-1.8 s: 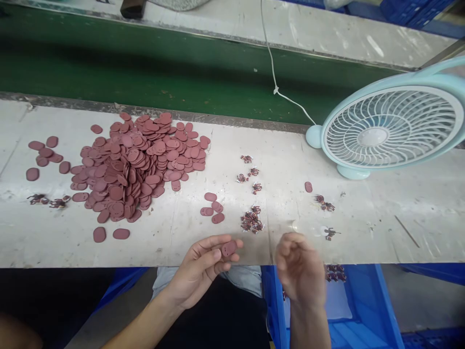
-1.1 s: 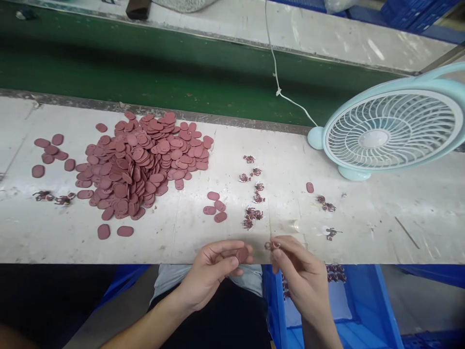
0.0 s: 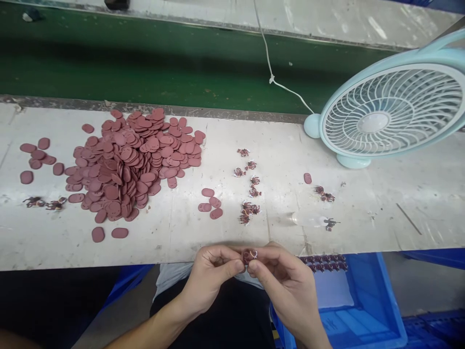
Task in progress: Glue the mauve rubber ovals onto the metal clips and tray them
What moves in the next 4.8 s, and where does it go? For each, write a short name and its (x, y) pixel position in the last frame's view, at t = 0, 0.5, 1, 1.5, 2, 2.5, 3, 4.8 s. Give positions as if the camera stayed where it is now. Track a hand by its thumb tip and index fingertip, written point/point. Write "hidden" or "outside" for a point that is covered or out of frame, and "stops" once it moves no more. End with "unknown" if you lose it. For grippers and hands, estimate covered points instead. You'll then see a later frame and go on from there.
clear plastic glue bottle: (304, 219) (304, 219) (304, 219) (304, 219) (304, 219) (304, 219) (306, 259) hidden
mauve rubber oval: (247, 256) (251, 256) (317, 272) (318, 284) (313, 282) hidden hidden hidden
mauve rubber oval: (204, 207) (204, 207) (208, 206) (205, 216) (203, 227) (240, 255) stops
metal clip: (251, 255) (256, 254) (329, 273) (323, 290) (317, 286) hidden hidden hidden
left hand: (245, 263)/(241, 266) (247, 263)/(247, 266) (209, 220)/(213, 210) (204, 222)/(205, 214) (205, 226)/(202, 216) (234, 254)/(239, 244) (235, 244)/(242, 238) (235, 251)/(245, 240)
right hand: (253, 264)/(250, 255) (258, 259)/(257, 251) (333, 278)/(331, 269) (317, 282)/(318, 281) (314, 275)/(316, 275) (327, 222)/(297, 216) (314, 258)/(290, 246) unknown

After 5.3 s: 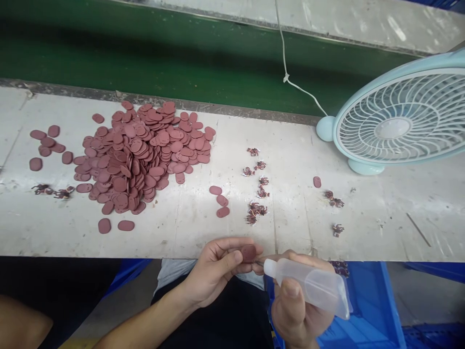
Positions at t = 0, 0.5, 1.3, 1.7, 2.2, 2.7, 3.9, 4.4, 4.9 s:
clear plastic glue bottle: hidden (322, 264) (312, 224) stops
mauve rubber oval: (247, 252) (246, 252) (227, 244) (239, 255) (245, 258) (248, 254) (323, 294) (324, 288) hidden
mauve rubber oval: (216, 190) (216, 190) (216, 190) (216, 190) (216, 190) (216, 190) hidden hidden (205, 228)
metal clip: (262, 209) (262, 209) (262, 213) (256, 257) (253, 256) (254, 251) (325, 300) (324, 292) hidden
left hand: (244, 251)/(254, 242) (242, 251)/(252, 240) (225, 243)/(233, 232) (237, 264)/(241, 243) (243, 266)/(240, 264) (245, 259)/(245, 264) unknown

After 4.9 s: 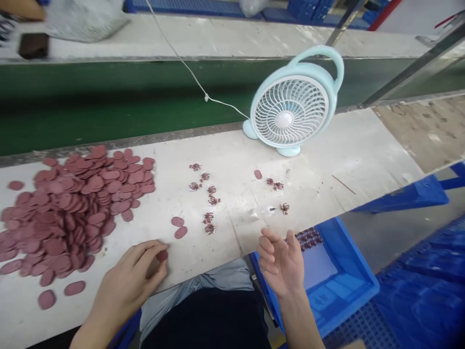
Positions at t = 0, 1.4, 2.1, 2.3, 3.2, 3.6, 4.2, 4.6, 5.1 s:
clear plastic glue bottle: (262, 212) (253, 244) (242, 247) (238, 247) hidden hidden (252, 261) (259, 210) (259, 210)
mauve rubber oval: (162, 255) (189, 266) (198, 274) (188, 276) (192, 260) (192, 261) (193, 261) (182, 258) (170, 258)
left hand: (163, 261)/(166, 247) (193, 269)/(193, 256) (202, 270)/(205, 268) (200, 277)/(200, 273) (189, 261)/(198, 252) (188, 260)/(199, 252) (190, 259)/(198, 251) (178, 256)/(187, 248) (170, 260)/(175, 249)
right hand: (288, 230)/(262, 231) (240, 247)/(229, 242) (230, 246)/(218, 247) (225, 245)/(214, 244) unknown

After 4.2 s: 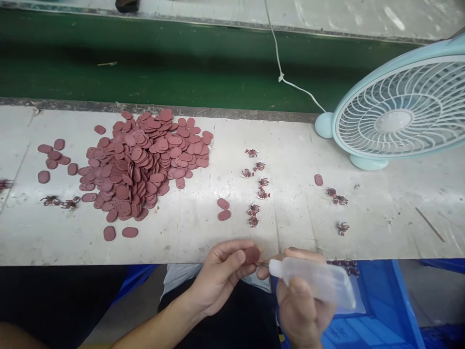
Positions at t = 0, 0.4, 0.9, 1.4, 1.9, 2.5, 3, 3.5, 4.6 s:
clear plastic glue bottle: (315, 280) (315, 221) stops
mauve rubber oval: (251, 255) (238, 247) (228, 242) (242, 254) (246, 255) (247, 251) (335, 273) (330, 305) hidden
mauve rubber oval: (225, 215) (225, 215) (225, 215) (225, 215) (225, 215) (225, 215) (226, 214) hidden (240, 249)
metal clip: (253, 221) (253, 221) (257, 223) (253, 257) (252, 253) (253, 248) (349, 278) (334, 311) hidden
left hand: (245, 251)/(252, 245) (232, 243)/(239, 237) (225, 244)/(229, 234) (240, 256)/(240, 252) (244, 256)/(243, 264) (245, 250)/(246, 260) (229, 226)/(230, 219) (233, 230)/(232, 225) (241, 252)/(248, 236)
right hand: (305, 270)/(298, 255) (339, 223)/(321, 215) (256, 225)/(260, 217) (254, 267)/(248, 252) (253, 262)/(247, 250) (253, 256)/(249, 247) (348, 280)/(346, 273) (327, 298)/(328, 298) (351, 243)/(314, 231)

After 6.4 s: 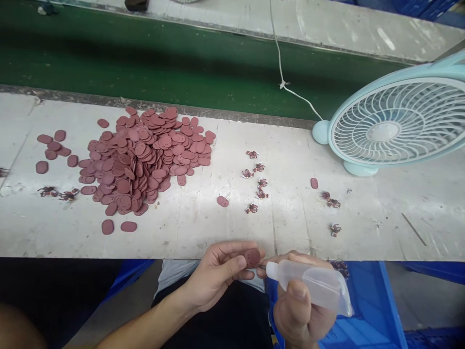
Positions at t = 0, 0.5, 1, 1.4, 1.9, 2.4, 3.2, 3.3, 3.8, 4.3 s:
mauve rubber oval: (251, 257) (242, 250) (229, 245) (231, 245) (243, 258) (248, 253) (351, 295) (341, 301) (325, 294) hidden
mauve rubber oval: (222, 202) (222, 202) (222, 202) (222, 202) (222, 202) (222, 202) (223, 200) (223, 203) (221, 218) (232, 239)
metal clip: (251, 208) (251, 208) (249, 204) (259, 246) (251, 255) (253, 249) (347, 304) (339, 309) (327, 301) hidden
left hand: (247, 258)/(255, 245) (238, 250)/(246, 239) (225, 243)/(235, 233) (230, 248)/(235, 234) (241, 261)/(244, 259) (244, 259)/(245, 262) (227, 210)/(232, 201) (229, 212)/(233, 202) (230, 221)/(231, 209) (233, 239)/(236, 228)

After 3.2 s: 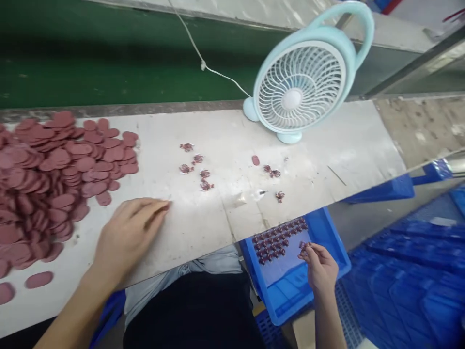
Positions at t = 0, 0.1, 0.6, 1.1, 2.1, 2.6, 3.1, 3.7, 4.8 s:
clear plastic glue bottle: (248, 198) (248, 198) (248, 198) (248, 198) (241, 253) (243, 256) (252, 230) (244, 192) (244, 192)
mauve rubber oval: (302, 246) (300, 252) (291, 251) hidden hidden hidden hidden hidden hidden
mauve rubber oval: (166, 206) (165, 208) (162, 227) (176, 244) (185, 254) (185, 253) (184, 253) (161, 253) (166, 254)
metal clip: (206, 185) (206, 185) (206, 185) (206, 185) (206, 185) (206, 185) (206, 185) (206, 185) (208, 209)
left hand: (165, 216)/(172, 204) (166, 218)/(172, 205) (161, 229)/(164, 214) (168, 246)/(174, 232) (185, 259)/(191, 240) (184, 259)/(191, 239) (184, 258)/(189, 239) (159, 255)/(169, 239) (164, 255)/(174, 242)
right hand: (306, 246)/(306, 246) (303, 249)/(303, 251) (289, 250)/(291, 249) (295, 225)/(275, 226) (219, 257)/(223, 234) (224, 260)/(226, 236) (257, 217)/(239, 216) (188, 195)/(185, 180) (216, 226)/(198, 222)

